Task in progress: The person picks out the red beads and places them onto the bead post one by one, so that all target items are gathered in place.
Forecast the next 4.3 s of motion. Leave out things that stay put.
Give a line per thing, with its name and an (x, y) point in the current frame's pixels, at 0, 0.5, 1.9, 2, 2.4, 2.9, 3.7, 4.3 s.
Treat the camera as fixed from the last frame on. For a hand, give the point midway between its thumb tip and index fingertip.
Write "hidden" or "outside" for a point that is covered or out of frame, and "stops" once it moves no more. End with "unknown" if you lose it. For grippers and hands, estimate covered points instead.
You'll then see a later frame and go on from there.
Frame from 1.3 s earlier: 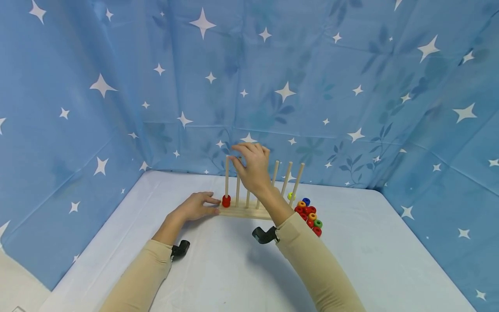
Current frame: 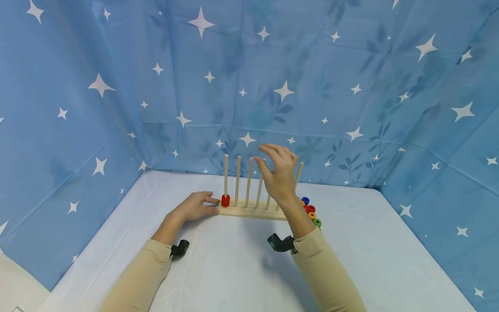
right hand: (260, 152) (269, 156) (295, 159) (297, 160) (305, 159) (313, 159) (318, 166) (315, 179)

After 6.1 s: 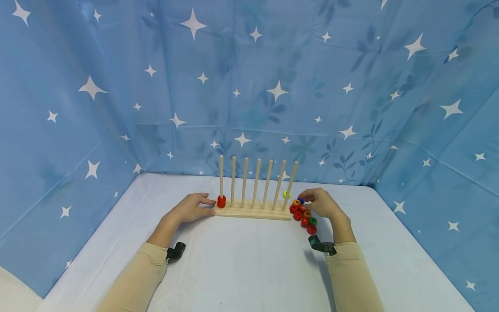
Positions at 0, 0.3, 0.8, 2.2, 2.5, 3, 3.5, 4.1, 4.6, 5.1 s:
red bead: (305, 208) (305, 208) (305, 207) (303, 200) (303, 196) (304, 190) (306, 176) (310, 162) (301, 159) (288, 161)
right hand: (306, 204) (307, 206) (305, 208) (305, 201) (305, 198) (305, 192) (308, 176) (312, 162) (303, 159) (290, 161)

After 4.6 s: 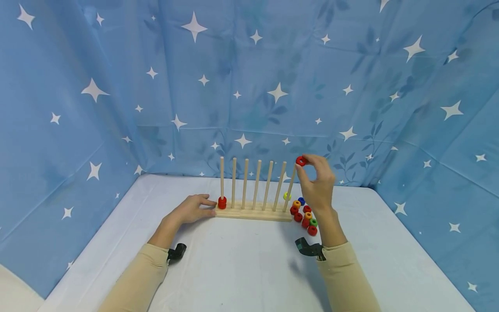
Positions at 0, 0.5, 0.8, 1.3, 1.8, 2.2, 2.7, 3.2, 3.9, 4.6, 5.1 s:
red bead: (301, 160) (288, 162) (282, 163) (267, 164) (256, 162) (248, 160) (240, 158) (233, 156) (228, 154) (223, 156) (222, 157)
right hand: (304, 160) (290, 162) (283, 163) (268, 164) (257, 161) (251, 160) (241, 158) (234, 156) (228, 153) (224, 156) (221, 157)

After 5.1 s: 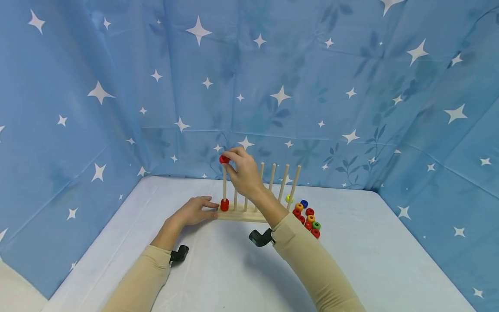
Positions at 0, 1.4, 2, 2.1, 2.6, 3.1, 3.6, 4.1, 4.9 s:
red bead: (225, 159) (224, 158) (225, 159) (225, 158) (224, 182) (225, 198) stops
right hand: (224, 160) (225, 159) (224, 159) (224, 159) (224, 160) (227, 158) (236, 163) (243, 172) (261, 171)

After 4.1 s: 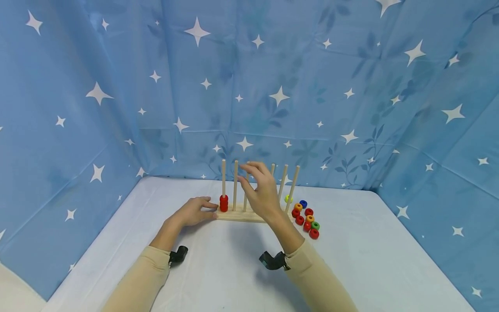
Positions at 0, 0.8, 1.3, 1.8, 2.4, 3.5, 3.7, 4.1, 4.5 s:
right hand: (242, 172) (259, 171) (277, 166) (289, 163) (307, 160) (318, 165) (318, 167) (318, 172) (313, 179)

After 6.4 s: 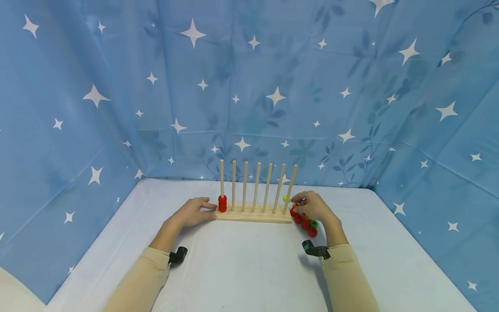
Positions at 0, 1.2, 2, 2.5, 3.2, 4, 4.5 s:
red bead: (294, 212) (294, 212) (296, 206) (298, 198) (302, 184) (299, 180) (298, 180)
right hand: (297, 206) (295, 212) (298, 206) (299, 197) (304, 184) (301, 181) (302, 180)

